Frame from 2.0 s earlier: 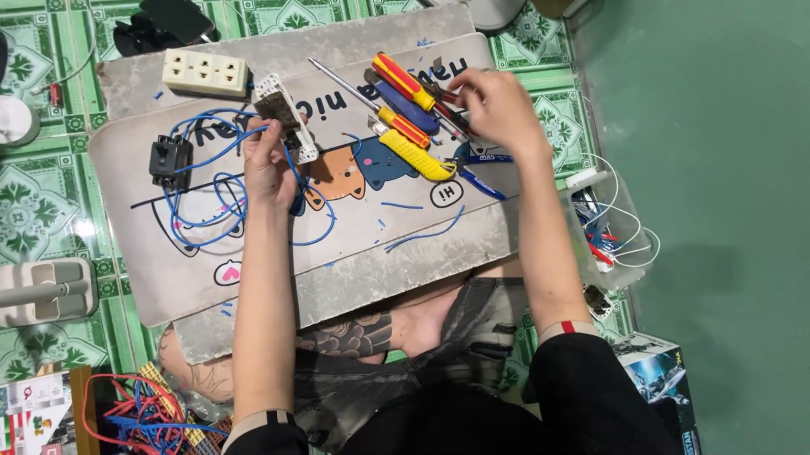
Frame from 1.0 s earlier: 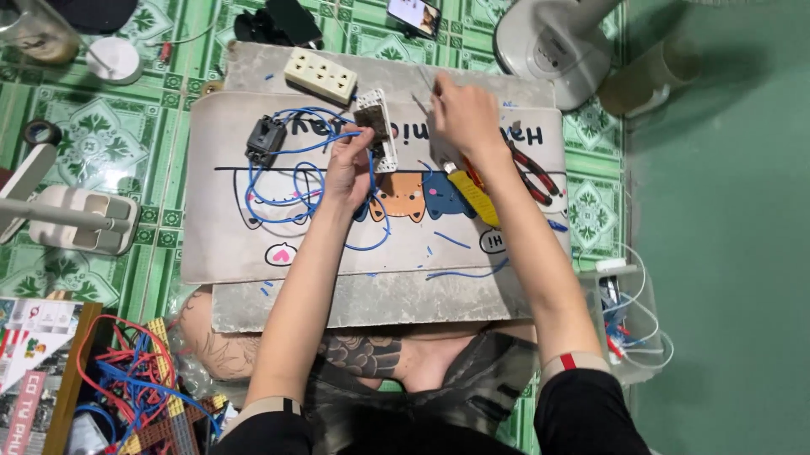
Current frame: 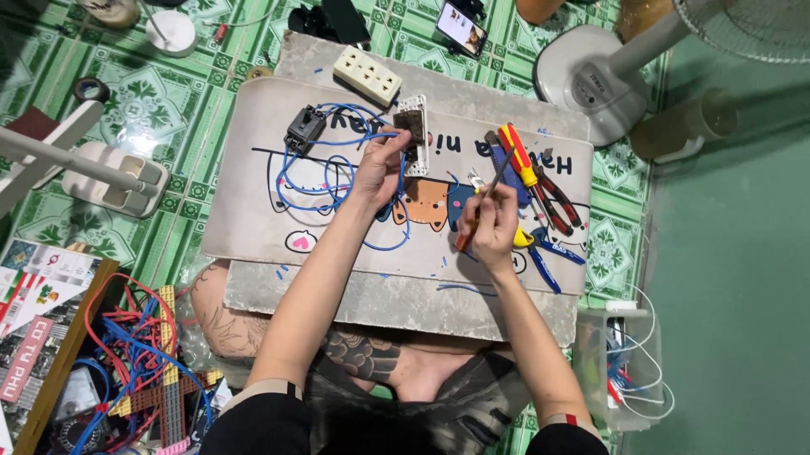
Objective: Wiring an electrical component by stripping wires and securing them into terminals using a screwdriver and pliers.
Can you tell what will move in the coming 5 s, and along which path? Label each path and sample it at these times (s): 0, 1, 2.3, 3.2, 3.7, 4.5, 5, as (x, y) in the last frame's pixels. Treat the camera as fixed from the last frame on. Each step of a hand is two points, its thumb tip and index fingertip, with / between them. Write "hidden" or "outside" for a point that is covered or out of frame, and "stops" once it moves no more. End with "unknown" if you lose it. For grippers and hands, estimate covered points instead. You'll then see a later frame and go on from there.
white socket module with dark terminal block: (413, 135) (421, 141) (443, 155) (441, 152) (440, 146) (434, 141) (442, 144)
long red and yellow screwdriver: (485, 198) (553, 238) (531, 235) (534, 229) (548, 223) (473, 177) (473, 177)
short blue wire piece: (361, 139) (367, 145) (393, 172) (399, 188) (388, 208) (381, 212) (381, 231)
left hand: (411, 130)/(405, 133) (420, 139)/(413, 139) (446, 168)/(437, 162) (445, 173)/(439, 162) (436, 156)/(439, 151) (437, 160)/(433, 128) (445, 164)/(444, 133)
right hand: (490, 199)/(484, 190) (514, 219)/(502, 208) (486, 205)/(484, 203) (488, 200)/(508, 200) (507, 190)/(526, 187) (445, 207)/(454, 197) (416, 215)/(417, 217)

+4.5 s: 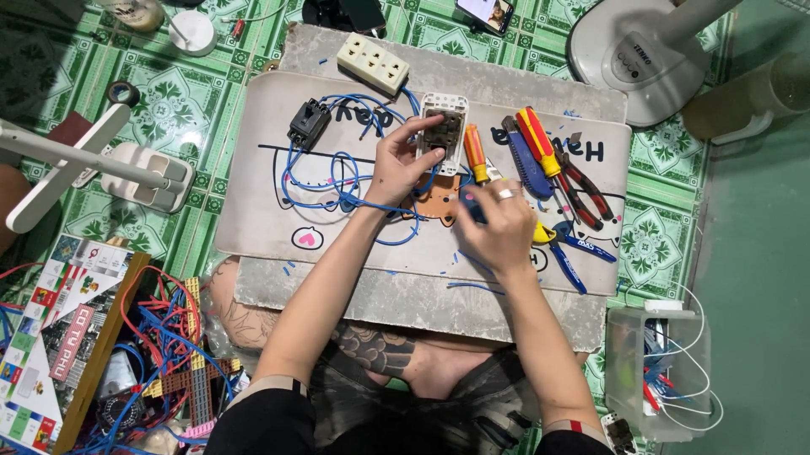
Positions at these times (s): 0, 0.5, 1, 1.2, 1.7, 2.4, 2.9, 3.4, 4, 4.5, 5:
white socket module with dark terminal block: (442, 131) (449, 135) (451, 139) (460, 149) (469, 159) (436, 133) (449, 134) (447, 138) (450, 140) (453, 140) (448, 144)
long red and yellow screwdriver: (480, 171) (480, 171) (480, 171) (480, 171) (480, 171) (480, 170) (482, 186) (465, 191) (474, 171) stops
short blue wire piece: (386, 209) (385, 229) (511, 214) (505, 185) (439, 166) (391, 118) (401, 115) (402, 118) (406, 118) (407, 118) (398, 121)
left hand: (446, 152)/(440, 117) (453, 157)/(451, 123) (453, 160)/(451, 122) (461, 183)/(465, 137) (466, 189)/(466, 173) (427, 121)/(423, 118) (427, 122)/(436, 117) (433, 129)/(435, 122) (429, 125)/(440, 126) (432, 124)/(448, 129) (426, 126)/(436, 126)
right hand: (455, 202)/(464, 192) (422, 212)/(423, 214) (470, 189)/(469, 189) (484, 184)/(482, 176) (471, 182)/(476, 183) (473, 198)/(485, 191) (486, 224)/(491, 201) (462, 225)/(465, 213) (469, 208)/(471, 191) (465, 215)/(469, 193) (475, 211)/(474, 193)

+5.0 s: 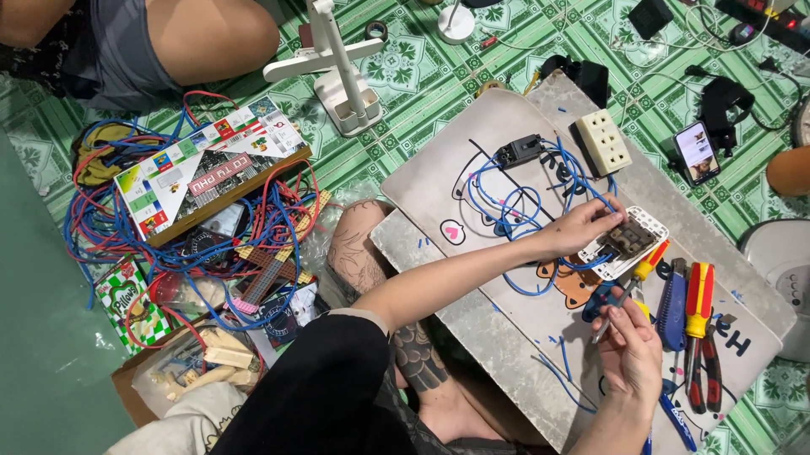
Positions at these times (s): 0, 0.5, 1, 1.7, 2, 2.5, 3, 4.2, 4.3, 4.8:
white socket module with dark terminal block: (626, 241) (626, 253) (620, 277) (622, 281) stops
long red and yellow screwdriver: (638, 274) (632, 275) (650, 250) stops
short blue wire piece: (597, 195) (602, 205) (609, 218) (602, 214) (603, 210) (608, 194) (604, 196) (597, 204) stops
left hand: (620, 215)/(626, 220) (627, 232)/(634, 238) (630, 253)/(640, 259) (625, 243)/(636, 251) (623, 244)/(633, 232) (622, 243)/(618, 235) (626, 245)/(624, 243) (621, 236)/(625, 235) (621, 236)/(625, 236) (623, 234)/(626, 247)
right hand: (610, 310)/(616, 295) (602, 302)/(625, 290) (613, 295)/(614, 298) (615, 290)/(623, 293) (616, 290)/(621, 298) (616, 289)/(619, 302) (612, 293)/(618, 299) stops

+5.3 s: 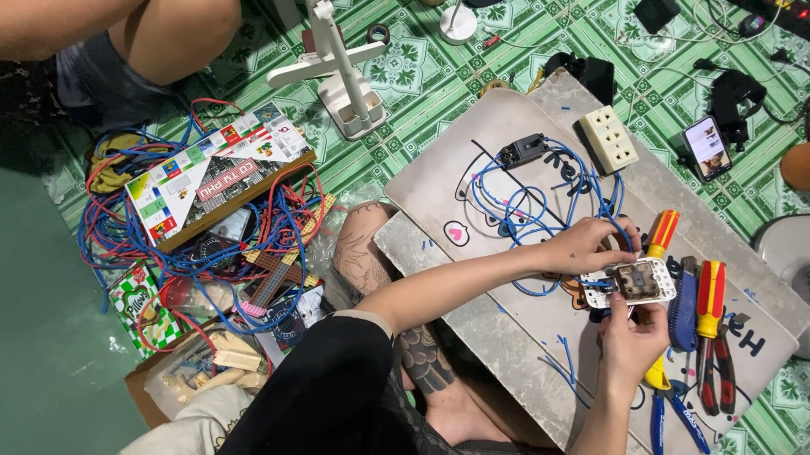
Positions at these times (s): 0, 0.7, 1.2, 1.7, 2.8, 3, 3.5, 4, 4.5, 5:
short blue wire piece: (609, 215) (610, 226) (612, 205) (689, 220) (651, 206) (653, 205) (643, 212) (639, 213) (637, 208) (625, 207)
left hand: (634, 258)/(639, 249) (634, 262)/(644, 257) (629, 231)/(649, 239) (630, 243)/(643, 230) (634, 259)/(641, 243) (633, 258)/(641, 242) (634, 272)/(641, 260) (634, 273)/(644, 262) (636, 273)/(642, 262) (637, 264)/(646, 260)

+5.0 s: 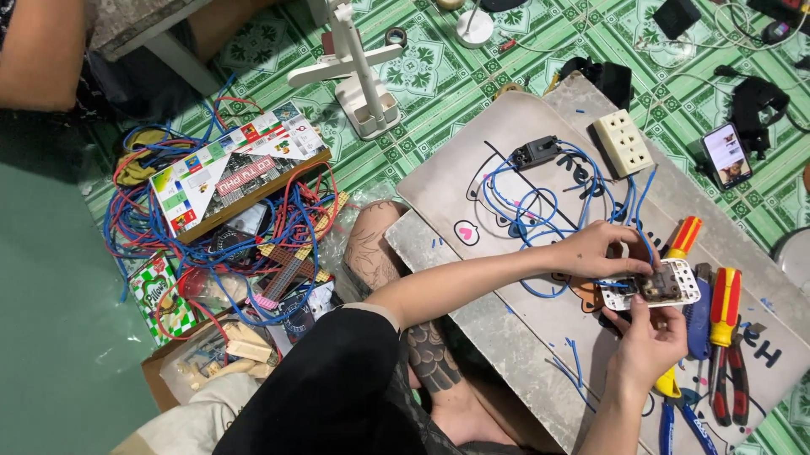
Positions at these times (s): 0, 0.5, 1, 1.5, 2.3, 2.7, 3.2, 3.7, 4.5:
white socket module with dark terminal block: (652, 286) (658, 286) (665, 280) (667, 280) (665, 279) (657, 246) (651, 258) (646, 267) (640, 262)
long red and yellow screwdriver: (676, 252) (676, 252) (676, 252) (676, 252) (676, 252) (667, 243) (784, 387) (746, 394) (738, 391)
short blue wire piece: (639, 212) (641, 240) (641, 253) (630, 280) (619, 262) (626, 211) (626, 213) (618, 216) (609, 219)
left hand: (650, 270)/(660, 266) (655, 263)/(660, 264) (671, 283)/(668, 284) (669, 289)/(667, 291) (664, 283)/(673, 289) (653, 240)/(650, 243) (641, 245)/(640, 245) (639, 263)/(636, 255) (634, 264)/(628, 250)
right hand: (641, 297)/(648, 303) (633, 298)/(645, 300) (636, 292)/(646, 291) (637, 292)/(647, 291) (639, 292)/(648, 292) (661, 307)/(661, 285) (709, 322)/(728, 328) (694, 310)/(704, 324) (685, 311)/(692, 324)

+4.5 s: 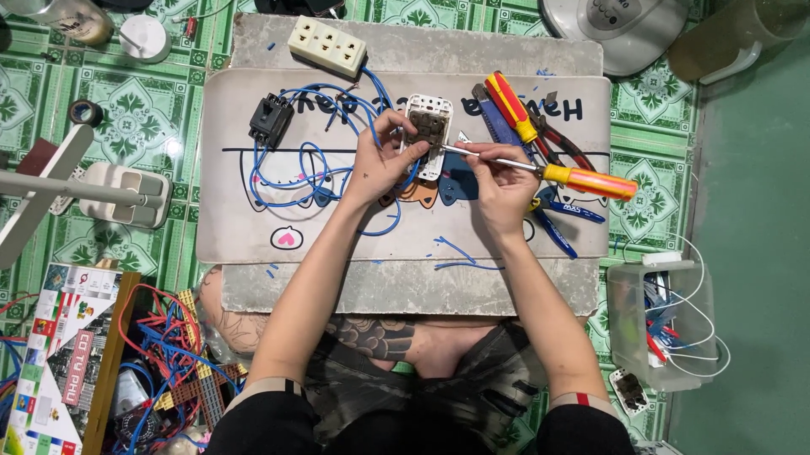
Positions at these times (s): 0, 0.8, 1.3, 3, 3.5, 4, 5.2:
white socket module with dark terminal block: (425, 134) (425, 134) (420, 127) (418, 148) (418, 148) (418, 148) (447, 134)
long red and yellow screwdriver: (552, 172) (549, 175) (561, 189) hidden hidden hidden hidden
left hand: (421, 140)/(409, 132) (423, 141)/(411, 132) (438, 158)/(431, 135) unknown
right hand: (466, 153)/(478, 159) (473, 153)/(482, 149) (491, 152)/(490, 157) (257, 277)/(250, 261) (259, 273)/(251, 256) (251, 274)/(246, 255) (511, 115)/(509, 111)

